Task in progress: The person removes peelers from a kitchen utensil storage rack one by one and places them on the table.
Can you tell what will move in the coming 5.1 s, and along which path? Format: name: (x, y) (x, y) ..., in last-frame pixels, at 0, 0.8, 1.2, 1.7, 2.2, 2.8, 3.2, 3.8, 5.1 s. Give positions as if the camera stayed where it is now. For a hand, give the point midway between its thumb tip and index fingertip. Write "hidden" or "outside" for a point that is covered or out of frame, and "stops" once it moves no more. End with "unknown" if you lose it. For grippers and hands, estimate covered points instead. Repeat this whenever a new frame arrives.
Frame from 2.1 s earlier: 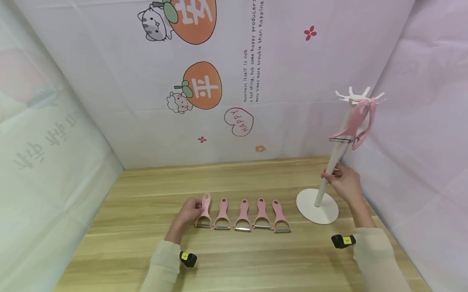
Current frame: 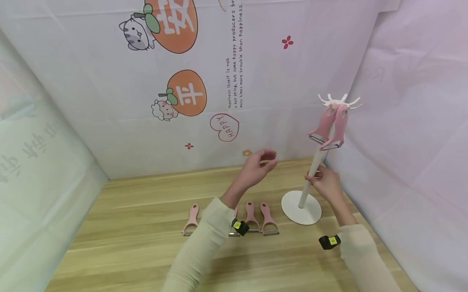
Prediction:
pink peeler: (324, 126) (326, 127) (320, 126) (307, 123) (272, 141) (233, 161) (209, 176) (184, 195) (174, 220)
left hand: (281, 158) (330, 127) (323, 128) (311, 128) (278, 145) (239, 165) (215, 179) (191, 199) (177, 220)

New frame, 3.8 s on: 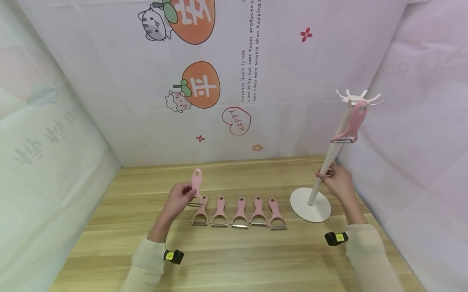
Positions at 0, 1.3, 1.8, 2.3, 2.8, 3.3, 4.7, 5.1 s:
pink peeler: (196, 187) (185, 210) stops
pink peeler: (352, 125) (352, 125) (352, 125) (352, 125) (352, 125) (352, 125) (316, 134) (274, 150)
left hand: (202, 191) (187, 211) (188, 206) (211, 192) (263, 174) (321, 138) (317, 138) (278, 153)

